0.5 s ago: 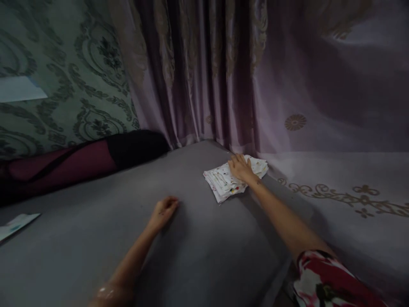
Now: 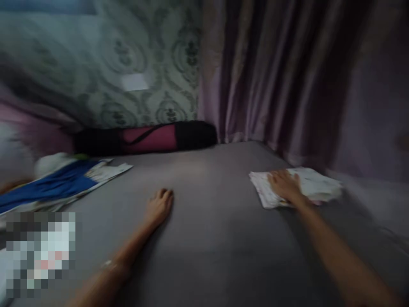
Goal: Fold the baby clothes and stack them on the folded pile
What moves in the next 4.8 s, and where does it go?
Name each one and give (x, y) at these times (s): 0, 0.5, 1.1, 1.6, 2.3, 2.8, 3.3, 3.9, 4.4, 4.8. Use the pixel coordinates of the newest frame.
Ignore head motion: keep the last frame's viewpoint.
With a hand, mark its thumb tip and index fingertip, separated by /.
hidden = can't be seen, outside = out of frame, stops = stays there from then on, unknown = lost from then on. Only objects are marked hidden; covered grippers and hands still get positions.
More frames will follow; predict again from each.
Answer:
blue Pepsi T-shirt: (51, 186) (51, 186) (50, 182) (55, 181) (117, 159) (177, 182) (189, 205) (190, 204) (189, 204) (175, 179)
left hand: (171, 196)/(172, 191) (169, 197)/(169, 193) (0, 202)/(9, 196) outside (109, 130)/(114, 128) (152, 158)/(155, 154) (203, 179)/(205, 176) (165, 191)/(166, 187) (162, 188)/(163, 188) (123, 149)/(132, 152)

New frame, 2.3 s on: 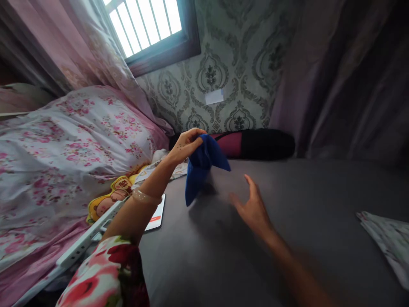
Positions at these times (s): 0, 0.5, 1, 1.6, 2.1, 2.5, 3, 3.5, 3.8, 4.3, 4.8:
blue Pepsi T-shirt: (202, 162) (258, 199) (264, 229) (262, 226) (262, 226) (254, 193) (267, 167) (267, 158) (267, 159) (259, 168) (247, 221)
left hand: (205, 139)/(207, 137) (238, 167)/(238, 164) (289, 204)/(291, 200) (236, 201)/(235, 197) (234, 197)/(232, 197) (216, 155)/(218, 159) (214, 119)/(215, 121) (222, 104)/(222, 111) (224, 115)/(225, 121) (198, 120)/(203, 120) (139, 107)/(155, 99)
right hand: (233, 193)/(245, 175) (309, 183)/(315, 177) (296, 206)/(288, 194) (292, 199)/(295, 201) (293, 198)/(294, 199) (298, 161)/(294, 159) (317, 101)/(313, 105) (313, 106)/(311, 106) (310, 100)/(308, 101) (307, 108)/(297, 103) unknown

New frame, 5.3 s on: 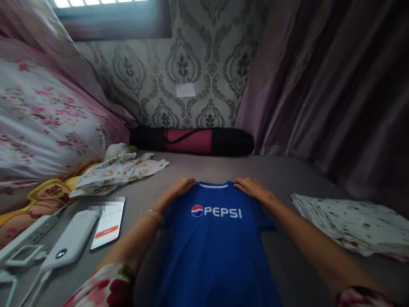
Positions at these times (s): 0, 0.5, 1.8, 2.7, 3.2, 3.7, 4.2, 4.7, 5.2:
blue Pepsi T-shirt: (217, 243) (213, 228) (214, 225) (216, 226) (210, 220) (213, 220) stops
left hand: (196, 183)/(196, 185) (196, 169)/(196, 171) (227, 175)/(229, 174) (243, 188)/(237, 177) (173, 225)/(167, 228) (173, 238)/(162, 244) (170, 247)/(158, 250) (173, 237)/(159, 247) (164, 193)/(159, 199)
right hand: (235, 184)/(236, 186) (230, 174)/(231, 174) (246, 176)/(250, 182) (256, 180)/(256, 179) (265, 241)/(271, 255) (262, 251)/(267, 259) (270, 261)/(257, 247) (257, 232)/(253, 231) (230, 207)/(231, 200)

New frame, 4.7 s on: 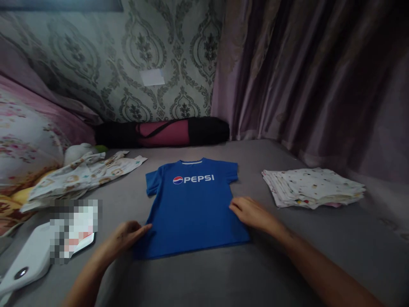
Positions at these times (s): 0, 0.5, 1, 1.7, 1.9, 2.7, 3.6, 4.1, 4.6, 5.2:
left hand: (153, 227)/(141, 239) (141, 188)/(137, 195) (151, 171)/(149, 171) (141, 182)/(139, 186) (146, 208)/(142, 220) (140, 230)/(139, 233) (175, 212)/(173, 197) (158, 238)/(162, 217) (184, 189)/(181, 179) (180, 173)/(179, 175)
right hand: (231, 206)/(229, 207) (208, 190)/(211, 184) (170, 171)/(169, 166) (162, 175)/(164, 167) (157, 186)/(156, 185) (151, 186)/(148, 183) (209, 206)/(208, 191) (245, 253)/(232, 228) (208, 173)/(214, 166) (214, 164)/(216, 164)

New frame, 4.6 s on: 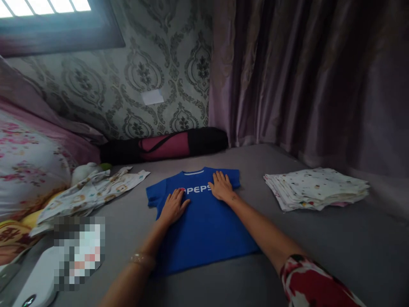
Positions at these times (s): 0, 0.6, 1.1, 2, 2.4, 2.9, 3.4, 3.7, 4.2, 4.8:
left hand: (188, 200)/(184, 190) (183, 183)/(182, 186) (186, 177)/(184, 172) (189, 177)/(185, 171) (180, 189)/(175, 182) (180, 209)/(176, 197) (154, 269)/(146, 249) (152, 272)/(147, 262) (152, 266)/(146, 254) (136, 273)/(141, 257)
right hand: (211, 182)/(216, 174) (215, 172)/(218, 171) (201, 173)/(205, 167) (197, 175)/(201, 168) (214, 174)/(218, 168) (225, 184)/(224, 175) (252, 224)/(246, 220) (255, 250)/(249, 241) (253, 243)/(252, 244) (263, 248)/(253, 249)

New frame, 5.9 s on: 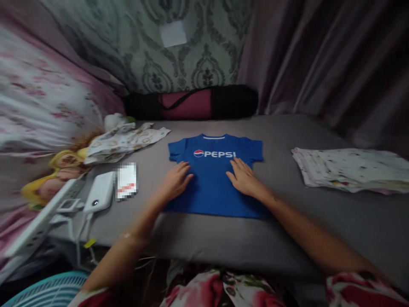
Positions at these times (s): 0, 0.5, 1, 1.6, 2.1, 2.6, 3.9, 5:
left hand: (191, 179)/(190, 171) (179, 189)/(183, 181) (197, 134)/(198, 136) (199, 136)/(200, 137) (198, 132)/(193, 135) (182, 138)/(178, 144) (205, 131)/(207, 127) (249, 195)/(250, 191)
right hand: (230, 175)/(232, 166) (249, 214)/(238, 197) (230, 134)/(229, 137) (227, 135)/(228, 137) (228, 129)/(230, 133) (250, 135)/(252, 137) (238, 129)/(239, 135) (242, 155)/(238, 152)

